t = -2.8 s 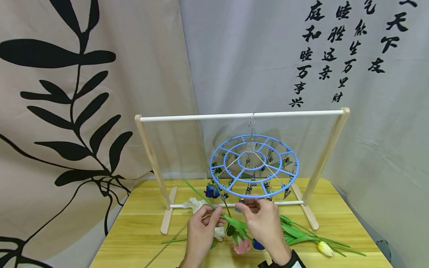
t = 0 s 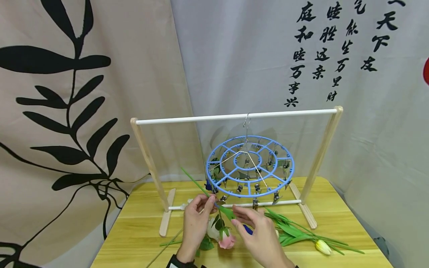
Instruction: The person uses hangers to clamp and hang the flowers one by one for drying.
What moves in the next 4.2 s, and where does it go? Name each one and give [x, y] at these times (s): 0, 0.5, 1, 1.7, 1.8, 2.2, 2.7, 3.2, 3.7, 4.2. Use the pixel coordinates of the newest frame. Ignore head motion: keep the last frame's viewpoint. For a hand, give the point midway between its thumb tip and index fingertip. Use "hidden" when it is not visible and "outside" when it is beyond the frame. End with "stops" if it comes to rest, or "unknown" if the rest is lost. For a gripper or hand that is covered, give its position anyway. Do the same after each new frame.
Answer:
blue tulip: [220, 205] [211, 201] [207, 193] [206, 187] [206, 186] [209, 191] stops
white iris with thin stem: [189, 204] [189, 204] [189, 204] [189, 204] [189, 204] [189, 204] [189, 204] [186, 192] [179, 188] [170, 190]
left hand: [212, 197] [204, 192] [200, 184] [198, 177] [199, 177] [200, 182] [183, 215] [178, 224] [172, 223] [171, 223]
right hand: [229, 215] [231, 231] [233, 240] [234, 243] [234, 244] [231, 246] [226, 241] [214, 242] stops

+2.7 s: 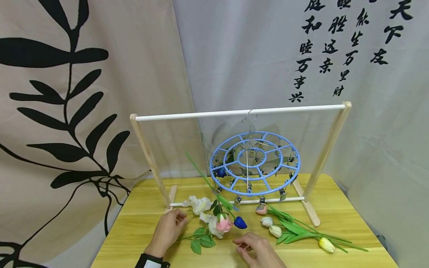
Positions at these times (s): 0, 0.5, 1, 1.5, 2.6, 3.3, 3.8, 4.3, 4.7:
white iris with thin stem: [198, 206] [196, 206] [191, 204] [190, 217] [237, 254] [264, 236] [233, 216] [226, 243] [230, 243]
left hand: [185, 218] [180, 228] [174, 227] [173, 228] [206, 230] [222, 230] [218, 207] [220, 207] [221, 205]
right hand: [231, 246] [219, 247] [217, 247] [217, 247] [217, 235] [234, 227] [229, 221] [237, 202] [235, 198]

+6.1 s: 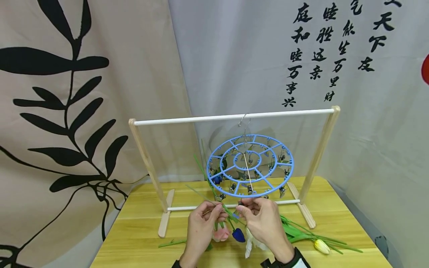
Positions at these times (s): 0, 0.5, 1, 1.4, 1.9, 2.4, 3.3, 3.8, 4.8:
white iris with thin stem: [251, 241] [253, 241] [253, 242] [250, 240] [242, 234] [237, 222] [227, 208] [222, 208] [235, 216]
white rose with leaves: [208, 246] [208, 246] [208, 246] [208, 246] [208, 246] [208, 246] [208, 246] [208, 246] [200, 236]
left hand: [220, 205] [220, 204] [219, 204] [221, 205] [217, 202] [210, 198] [195, 187] [192, 184] [204, 197]
right hand: [234, 206] [234, 206] [232, 205] [231, 204] [231, 207] [235, 216] [231, 236] [201, 249] [195, 253]

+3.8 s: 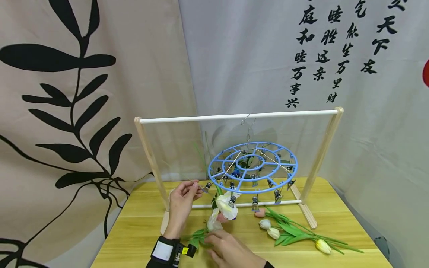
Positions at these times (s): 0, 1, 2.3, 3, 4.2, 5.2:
white iris with thin stem: [227, 206] [239, 214] [280, 219] stops
white rose with leaves: [206, 234] [210, 232] [233, 243] [236, 241] [226, 240] [229, 246]
left hand: [195, 183] [207, 195] [192, 217] [208, 224] [204, 224] [203, 223]
right hand: [203, 247] [198, 251] [210, 247] [211, 234] [291, 190] [285, 181]

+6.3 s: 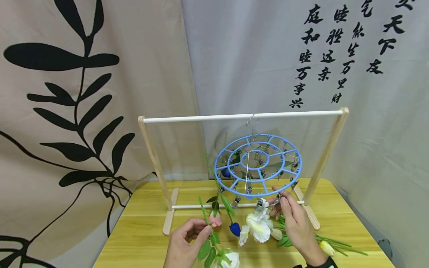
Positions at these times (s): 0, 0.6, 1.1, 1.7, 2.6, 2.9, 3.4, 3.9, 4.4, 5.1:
white rose with leaves: [220, 253] [242, 257] [251, 256] [247, 243] [235, 229] [235, 226] [230, 222] [225, 213] [219, 204] [220, 206]
left hand: [208, 226] [224, 224] [229, 220] [222, 211] [218, 203] [217, 202] [213, 200] [203, 193] [196, 185] [196, 186]
right hand: [275, 193] [260, 202] [247, 204] [240, 207] [232, 203] [230, 202] [228, 203] [237, 215] [250, 227] [287, 224]

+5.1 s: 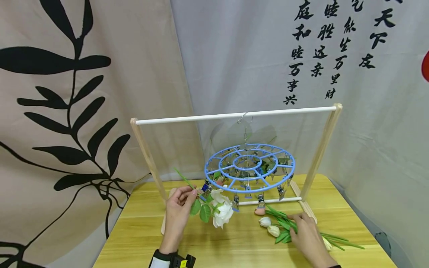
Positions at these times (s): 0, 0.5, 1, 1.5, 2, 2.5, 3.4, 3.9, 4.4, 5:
white rose with leaves: [214, 210] [224, 219] [230, 220] [249, 220] stops
cream tulip: [284, 235] [287, 239] [287, 237] [282, 234] [263, 247] [254, 251] [247, 253] [245, 248] [252, 237] [279, 241]
left hand: [193, 188] [198, 195] [201, 196] [209, 218] [242, 245] [246, 250] [240, 253] [230, 250] [233, 247] [238, 240]
right hand: [285, 223] [286, 229] [286, 227] [279, 224] [257, 237] [247, 245] [249, 241] [268, 239] [273, 221] [285, 214]

